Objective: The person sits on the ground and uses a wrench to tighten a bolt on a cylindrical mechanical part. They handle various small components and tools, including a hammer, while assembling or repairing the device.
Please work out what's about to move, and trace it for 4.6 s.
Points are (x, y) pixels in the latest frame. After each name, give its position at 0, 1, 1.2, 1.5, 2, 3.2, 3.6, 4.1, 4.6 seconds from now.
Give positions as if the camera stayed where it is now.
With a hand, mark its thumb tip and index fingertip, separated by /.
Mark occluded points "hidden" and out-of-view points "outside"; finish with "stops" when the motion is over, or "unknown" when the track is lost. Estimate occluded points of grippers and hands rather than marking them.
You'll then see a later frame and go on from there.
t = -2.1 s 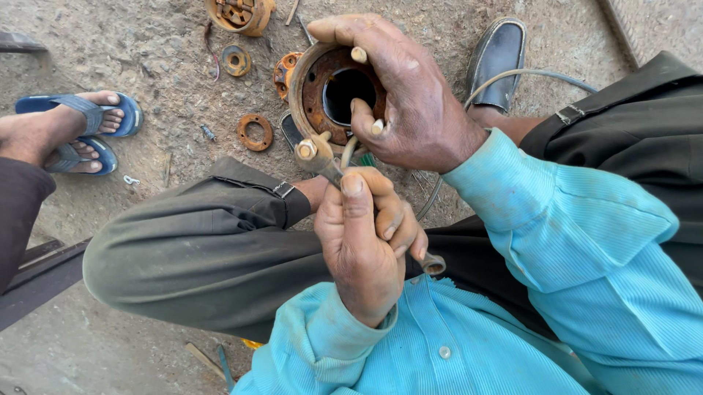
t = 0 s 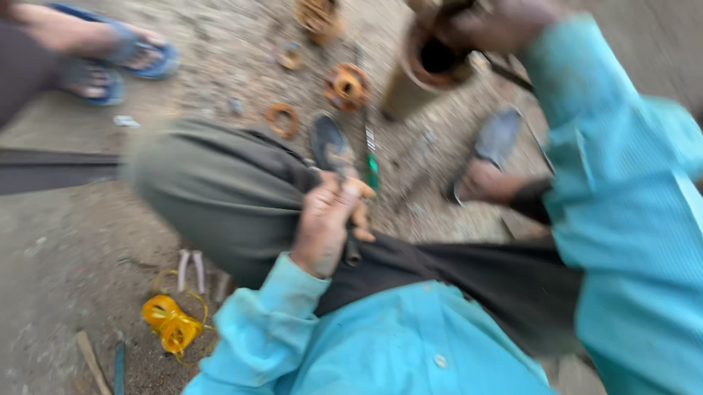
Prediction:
rusty combination wrench: (347, 208) outside (68, 154) (261, 76) (274, 84) (215, 69) (260, 120) (329, 168) (389, 123)
small silver wrench: hidden hidden hidden (398, 136) (398, 136) hidden (419, 147) (468, 145) (470, 118)
left hand: (351, 185)/(367, 197) outside (2, 110)/(42, 87) (262, 62)/(295, 67) (287, 79)/(319, 100) (220, 64)/(253, 60) (260, 98)/(277, 76) (332, 150)/(364, 138) (386, 132)/(409, 130)
right hand: (437, 30)/outside (377, 164)/(371, 145) (384, 144)/(385, 129) (409, 152)/(419, 148) (395, 135)/(403, 143) (410, 120)/(403, 132) (413, 156)/(418, 138) (467, 140)/(452, 137) (468, 128)/(450, 130)

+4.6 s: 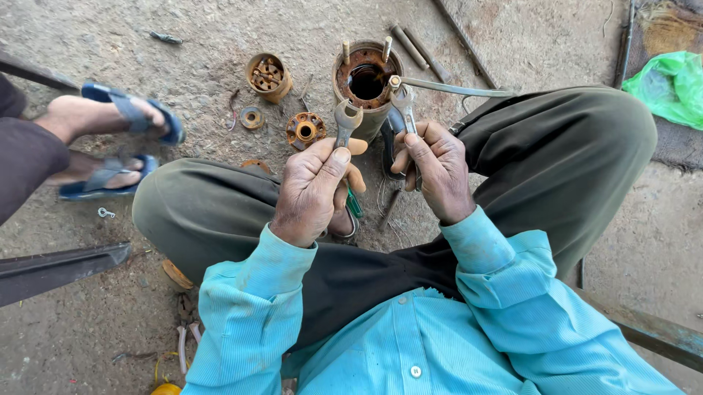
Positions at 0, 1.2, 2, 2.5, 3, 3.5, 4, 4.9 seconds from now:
rusty combination wrench: (343, 145) (386, 121) (389, 153) (398, 120) (397, 160) (372, 97) (383, 89) (367, 118)
small silver wrench: (410, 126) (406, 122) (415, 140) (406, 109) (396, 205) hidden hidden (378, 120)
small hex nut: (394, 81) (395, 83) (396, 83) (396, 80) (399, 79) (405, 70) stops
left hand: (342, 152)/(362, 147) (396, 123)/(409, 102) (366, 147)/(370, 127) (383, 141)/(383, 124) (403, 153)/(416, 149) (400, 95)/(397, 86) (412, 87)/(409, 71) (391, 119)/(388, 100)
right hand: (411, 134)/(398, 140) (403, 129)/(394, 139) (407, 122)/(372, 144) (384, 128)/(369, 153) (396, 181)/(383, 174) (385, 82)/(398, 63) (393, 87)/(388, 70) (397, 85)/(388, 70)

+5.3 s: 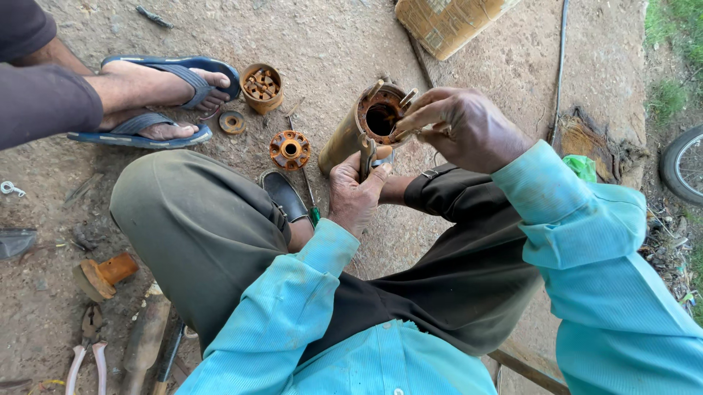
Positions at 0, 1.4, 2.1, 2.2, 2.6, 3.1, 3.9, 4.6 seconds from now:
rusty combination wrench: (366, 159) (360, 160) (381, 137) (382, 137) (382, 138) (382, 139) (363, 153) (346, 166)
left hand: (388, 166)/(389, 150) (381, 164)/(384, 153) (407, 136)/(410, 122) (405, 141)/(407, 122) (408, 142)/(410, 125) (406, 141)/(409, 131) (378, 153)/(380, 135) (367, 162)/(373, 142)
right hand: (411, 141)/(400, 121) (401, 131)/(403, 126) (404, 133)/(400, 124) (404, 129)/(409, 122) (405, 129)/(409, 119) (411, 130)/(400, 124) (392, 148)/(387, 130) (374, 138)/(381, 120)

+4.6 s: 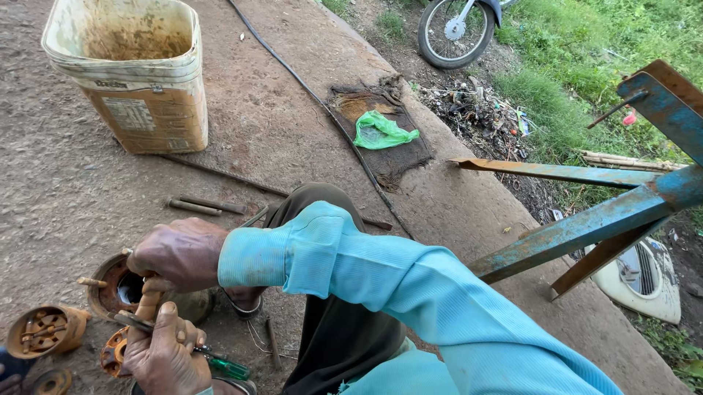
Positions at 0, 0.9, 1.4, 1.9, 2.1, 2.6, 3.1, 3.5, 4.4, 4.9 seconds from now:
rusty combination wrench: (154, 330) (159, 326) (162, 325) (163, 324) (162, 324) (166, 321) (169, 323) (169, 320) (181, 281) (180, 281)
left hand: (170, 308)/(160, 287) (175, 303)/(161, 287) (175, 301)/(164, 287) (175, 300)/(164, 289) (175, 298)/(165, 290) (176, 300)/(165, 284) (178, 298)/(166, 280) (179, 296)/(167, 278) (195, 272)/(180, 256) (194, 272)/(178, 256)
right hand: (143, 295)/(139, 273) (154, 292)/(150, 279) (156, 292)/(151, 277) (154, 291)/(138, 278) (156, 290)/(153, 269) (157, 290)/(156, 269) (158, 286)/(153, 269) (159, 287)/(156, 268) (160, 270)/(156, 253) (169, 268)/(148, 263)

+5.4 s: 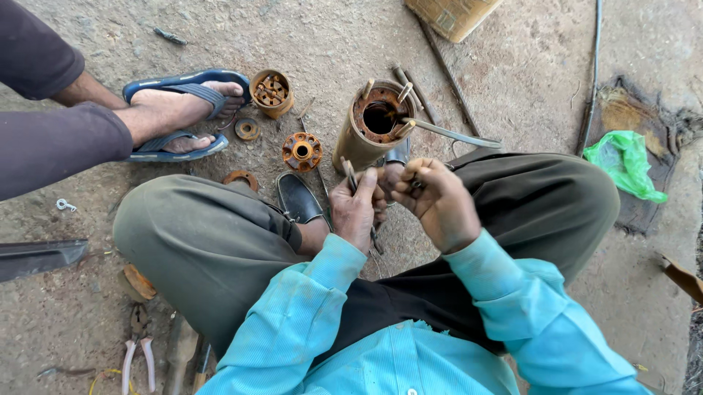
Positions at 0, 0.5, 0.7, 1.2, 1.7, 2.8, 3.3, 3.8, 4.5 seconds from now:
rusty combination wrench: (358, 197) (320, 200) (86, 234) hidden hidden (264, 186) stops
small silver wrench: (365, 178) (331, 212) (99, 238) hidden hidden (259, 180) stops
cylindrical motor housing with studs: (373, 125) (373, 125) (371, 126) (364, 121) (366, 114) hidden hidden (395, 102) (374, 123)
hammer: hidden hidden hidden hidden hidden (255, 336) (255, 339) (253, 332) (139, 273)
small hex nut: (416, 184) hidden hidden hidden hidden (250, 180) (250, 180) hidden hidden
left hand: (372, 171)/(384, 175) (306, 160)/(330, 173) (47, 205)/(106, 234) (223, 183)/(220, 197) (282, 153)/(275, 158) (220, 298)/(207, 295) (265, 328)/(252, 322) (263, 328)/(247, 322) (139, 278)/(190, 254)
right hand: (426, 168)/(413, 172) (402, 138)/(433, 88) (387, 130)/(399, 71) (387, 124)/(397, 89) (386, 149)/(396, 84) unknown

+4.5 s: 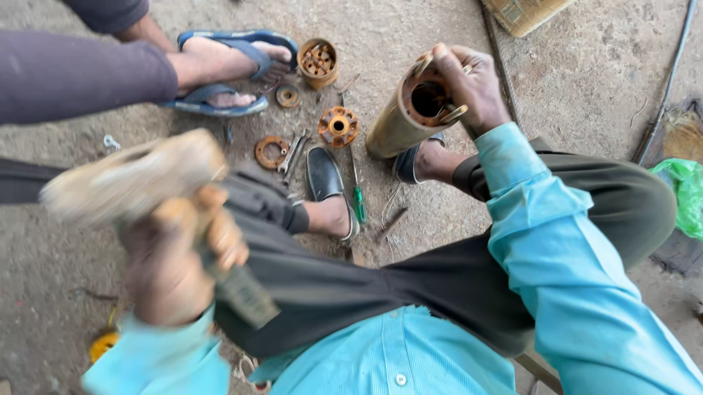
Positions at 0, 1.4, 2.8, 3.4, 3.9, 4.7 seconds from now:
hammer: (176, 208) (355, 142) (200, 302) hidden hidden hidden
left hand: (174, 215)/(220, 203) (345, 121)/(363, 150) (244, 286)/(236, 280) (263, 282)/(266, 279) (381, 69)/(380, 34) (418, 65)/(412, 49)
right hand: (437, 47)/(424, 64) (435, 46)/(413, 46) (445, 33)/(423, 29) (473, 77)/(463, 65) (441, 79)/(447, 54) (449, 78)/(450, 66)

